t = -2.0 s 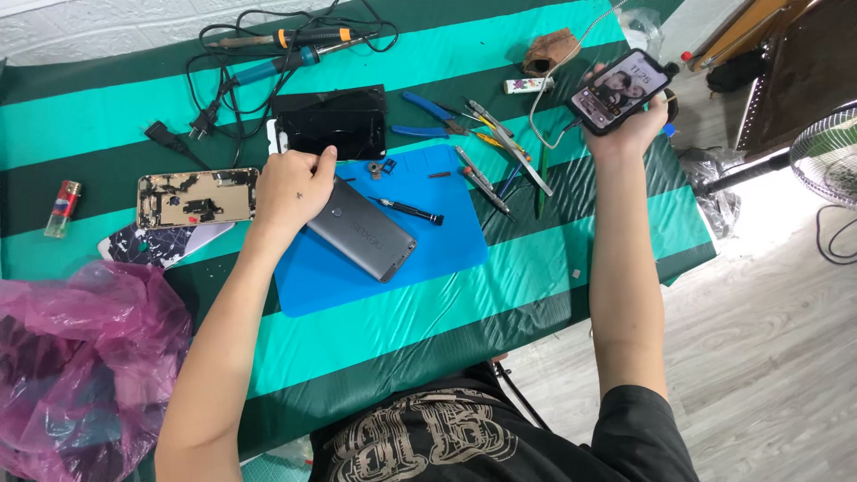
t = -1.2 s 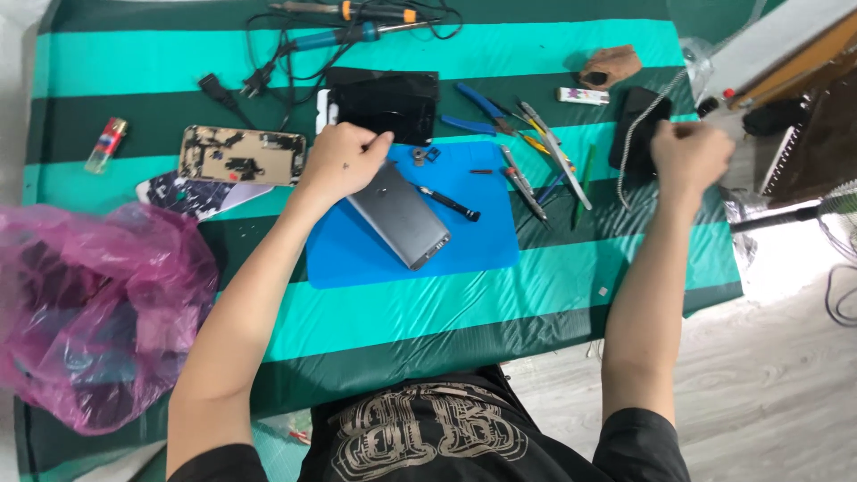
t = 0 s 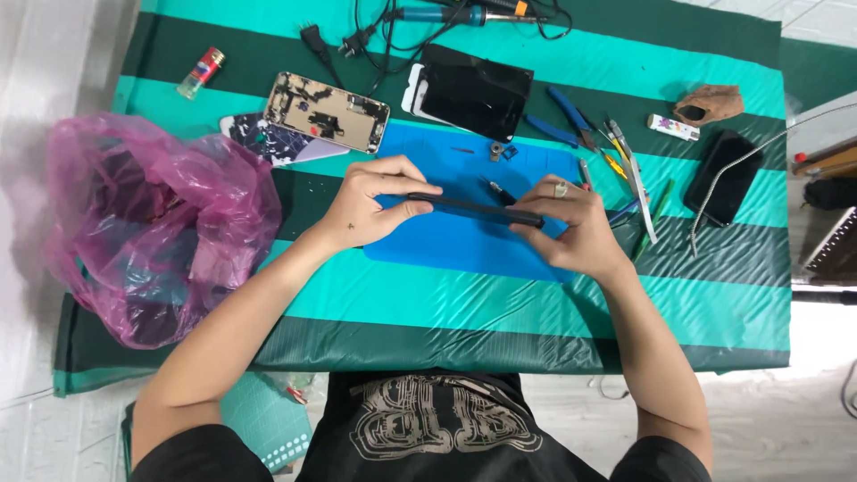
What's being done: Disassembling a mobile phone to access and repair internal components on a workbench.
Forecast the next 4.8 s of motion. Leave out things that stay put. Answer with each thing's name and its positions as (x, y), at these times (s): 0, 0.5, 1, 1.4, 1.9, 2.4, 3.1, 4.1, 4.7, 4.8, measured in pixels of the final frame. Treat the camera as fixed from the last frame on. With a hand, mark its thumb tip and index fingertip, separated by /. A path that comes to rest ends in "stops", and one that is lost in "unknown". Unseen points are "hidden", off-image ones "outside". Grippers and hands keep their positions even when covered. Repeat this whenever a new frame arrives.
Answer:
gray-backed phone with black front: (474, 210) (466, 221) (462, 232) (460, 233) (469, 232) (464, 244) (467, 243) (455, 232) stops
left hand: (435, 201)/(443, 195) (448, 216)/(467, 209) (452, 233)/(462, 230) (441, 232)/(450, 226) (437, 222)/(442, 222) (461, 240)/(468, 242) (462, 242)/(464, 244) (473, 257)/(481, 256) (472, 261)/(481, 263) (470, 262)/(481, 264)
right hand: (506, 224)/(506, 215) (471, 231)/(472, 214) (467, 238)/(469, 230) (474, 240)/(474, 230) (492, 232)/(488, 226) (473, 255)/(472, 247) (488, 262)/(488, 247) (482, 268)/(485, 254) (475, 271)/(479, 261) (473, 271)/(477, 261)

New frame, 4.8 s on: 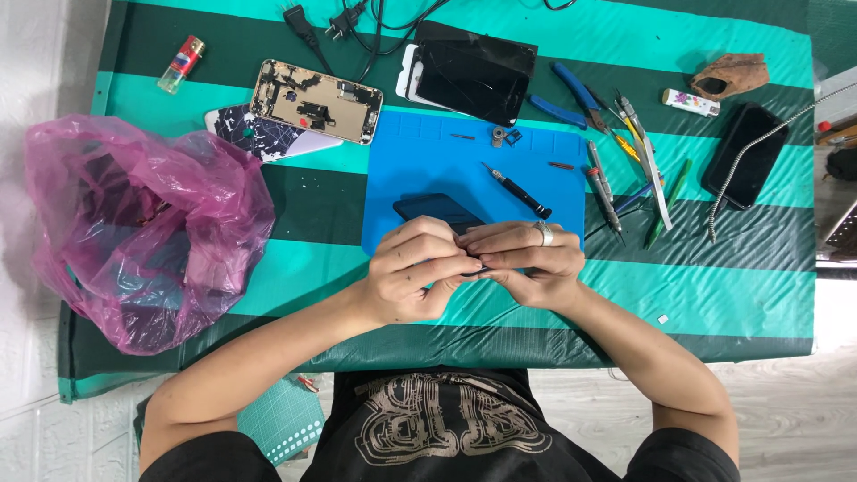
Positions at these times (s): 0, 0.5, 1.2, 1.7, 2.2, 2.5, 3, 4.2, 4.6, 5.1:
gray-backed phone with black front: (453, 233) (471, 248) (466, 247) (464, 246) (477, 241) (471, 237) (470, 239) (476, 248) (478, 252) (463, 230)
left hand: (469, 267)/(481, 268) (466, 264)/(470, 258) (481, 286)/(482, 284) (474, 277)/(475, 270) (470, 243)/(473, 242) (466, 241)/(465, 241) (468, 250)/(463, 247) (467, 260)/(475, 258) (468, 265)/(475, 262) (444, 254)/(467, 252)
right hand: (474, 272)/(478, 262) (485, 271)/(494, 253) (478, 290)/(486, 283) (470, 284)/(476, 264) (490, 237)/(485, 233) (474, 240)/(480, 233) (477, 244)/(479, 239) (496, 282)/(496, 263) (493, 281)/(496, 273) (508, 262)/(512, 248)

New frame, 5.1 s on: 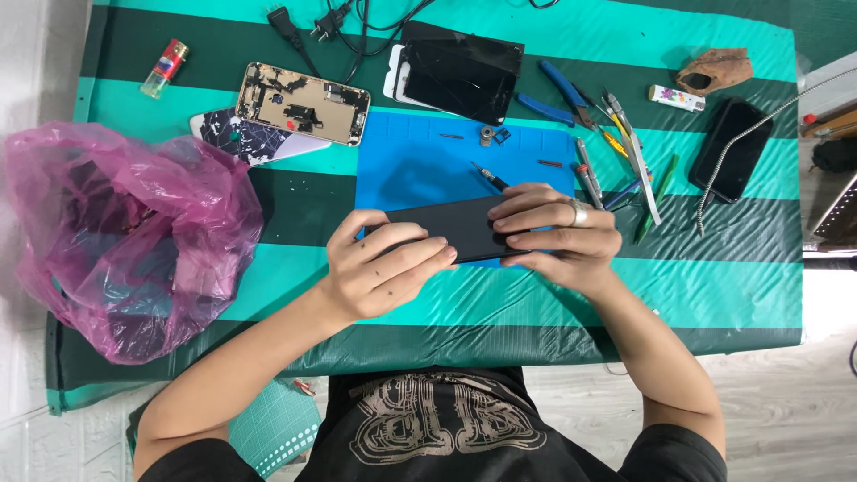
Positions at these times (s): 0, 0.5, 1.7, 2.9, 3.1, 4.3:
left hand: (434, 254)/(457, 252) (451, 241)/(454, 235) (447, 243)/(462, 248) (472, 274)/(464, 267) (474, 277)/(461, 272) (471, 272)/(454, 266)
right hand: (498, 261)/(502, 247) (493, 241)/(497, 237) (471, 260)/(480, 253) (477, 269)/(480, 263) (476, 274)/(476, 267) (468, 267)/(468, 267)

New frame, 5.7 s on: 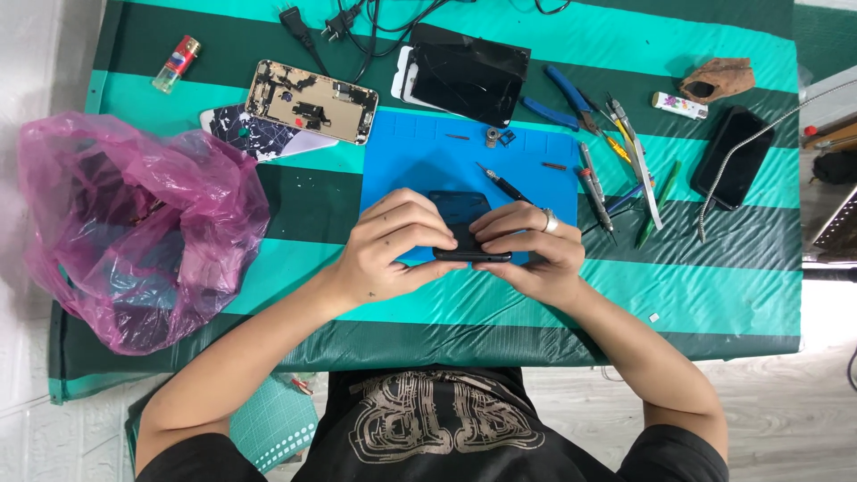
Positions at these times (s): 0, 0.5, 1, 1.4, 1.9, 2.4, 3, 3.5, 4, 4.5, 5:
gray-backed phone with black front: (463, 226) (452, 235) (444, 228) (436, 229) (437, 229) (435, 231) (428, 218) (429, 221) (443, 228) (453, 226) (469, 219)
left hand: (467, 254)/(456, 249) (453, 253)/(463, 247) (450, 234)/(456, 237) (443, 246)/(462, 245) (445, 233)/(459, 230) (464, 237)/(450, 248) (472, 232)/(465, 232) unknown
right hand: (471, 262)/(485, 249) (487, 251)/(496, 240) (477, 241)/(482, 242) (476, 236)/(483, 238) (470, 241)/(478, 233) (467, 246)/(474, 241) (468, 227)/(475, 218) (467, 232)/(474, 224) (475, 234)/(479, 228) (481, 230)/(487, 226) (479, 228)/(475, 210)

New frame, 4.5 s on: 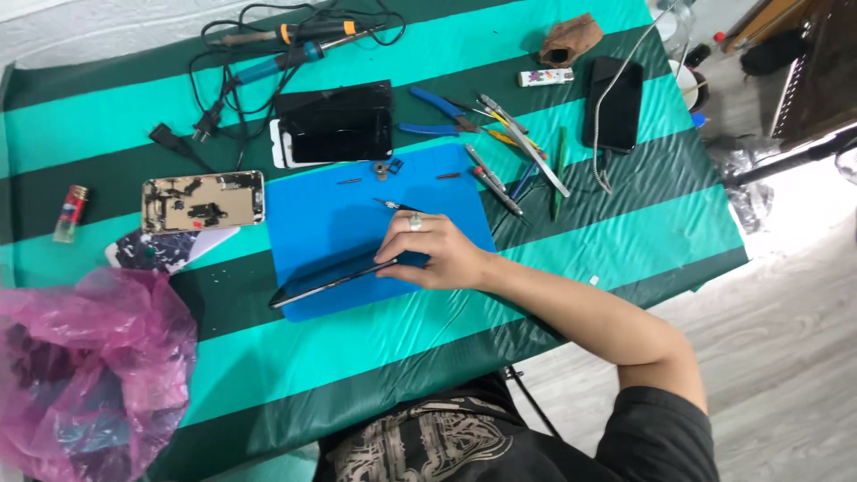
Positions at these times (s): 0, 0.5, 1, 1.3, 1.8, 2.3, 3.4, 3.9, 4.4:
gray-backed phone with black front: (341, 278) (365, 264) (347, 260) (344, 259) (339, 261) (341, 261) (329, 261) (334, 259) (337, 255)
left hand: (137, 302)/(139, 289) (352, 302)/(358, 256) (352, 265)/(350, 267) (354, 269)/(349, 266) (361, 264)/(356, 258) (342, 262)/(358, 262) (299, 294)/(307, 274) (303, 300)/(315, 282) (313, 298)/(316, 284)
right hand: (371, 273)/(374, 268) (376, 268)/(368, 253) (376, 265)/(397, 246) (377, 269)/(397, 248) (371, 268)/(355, 240) (373, 267)/(364, 245) (392, 267)/(367, 240) (390, 266)/(373, 239) (379, 274)/(376, 244)

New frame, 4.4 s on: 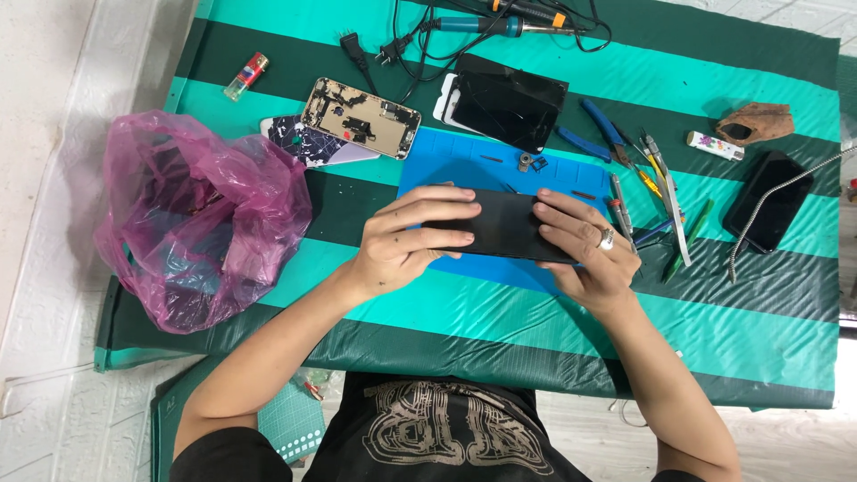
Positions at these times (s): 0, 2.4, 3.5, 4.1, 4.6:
gray-backed phone with black front: (503, 225) (421, 156) (669, 69) (640, 70) (650, 88)
left hand: (468, 253)/(477, 243) (422, 193)/(394, 148) (437, 229)/(446, 185) (438, 234)/(448, 204) (439, 235)/(447, 207)

